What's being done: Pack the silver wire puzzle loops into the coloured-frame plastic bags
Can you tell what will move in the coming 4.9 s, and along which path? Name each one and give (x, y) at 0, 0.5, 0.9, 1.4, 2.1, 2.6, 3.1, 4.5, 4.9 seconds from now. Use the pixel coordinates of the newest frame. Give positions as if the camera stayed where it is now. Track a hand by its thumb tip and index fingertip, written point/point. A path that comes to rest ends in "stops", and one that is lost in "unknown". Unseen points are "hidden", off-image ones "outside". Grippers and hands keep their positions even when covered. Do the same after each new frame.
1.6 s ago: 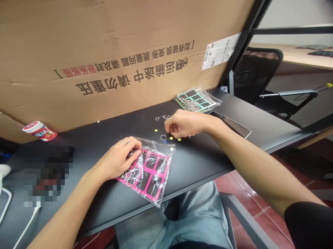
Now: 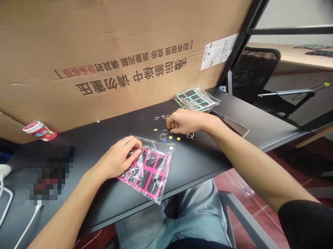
bent silver wire puzzle loop: (187, 133) (187, 133) (187, 133) (181, 134) (174, 134) (175, 137) (174, 137) (154, 143) (154, 143)
right hand: (175, 131)/(172, 132) (182, 132)/(177, 132) (166, 127)/(163, 127) (166, 140)/(162, 133) (177, 141)/(170, 133) (179, 140)/(174, 136) (178, 141)/(177, 137) (171, 141)/(172, 140) (161, 144)/(163, 139)

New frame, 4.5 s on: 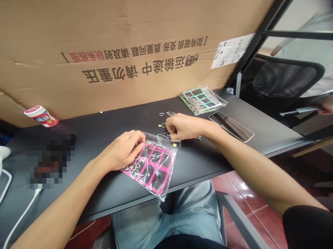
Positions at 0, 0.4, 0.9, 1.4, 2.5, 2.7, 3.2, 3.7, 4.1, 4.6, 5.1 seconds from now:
silver wire ring puzzle loop: (164, 125) (164, 125) (164, 125) (164, 125) (164, 125) (164, 125) (164, 125) (164, 125) (172, 135) stops
silver wire ring puzzle loop: (166, 135) (162, 133) (157, 134) (155, 136) (162, 115) (149, 142) hidden hidden hidden hidden hidden
bent silver wire puzzle loop: (160, 137) (160, 137) (155, 138) (150, 135) (158, 135) stops
right hand: (175, 137)/(176, 137) (165, 139)/(168, 135) (158, 144)/(162, 136) (161, 143)/(153, 142) (159, 124)/(160, 121) (154, 143)/(151, 142) (162, 136)/(157, 135) (172, 139)/(165, 131) (176, 137)/(173, 135) (177, 136)/(177, 136) (178, 137)/(180, 137)

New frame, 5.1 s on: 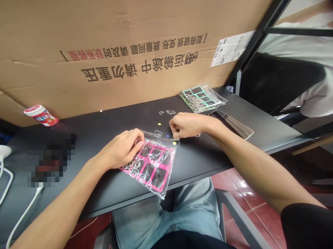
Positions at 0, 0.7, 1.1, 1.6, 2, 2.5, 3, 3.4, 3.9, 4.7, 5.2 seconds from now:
bent silver wire puzzle loop: (158, 133) (158, 133) (155, 132) (161, 130) (166, 129) (167, 129) (172, 128) (171, 129) (169, 131) hidden hidden
right hand: (178, 135)/(180, 135) (157, 132)/(151, 126) (157, 133)/(151, 133) (163, 129)/(159, 130) (169, 130)/(167, 131) (172, 131)/(169, 130) (176, 134)/(174, 132) (176, 131)/(169, 131) (176, 132)/(170, 133) (168, 145)/(166, 135) (195, 185)/(178, 160)

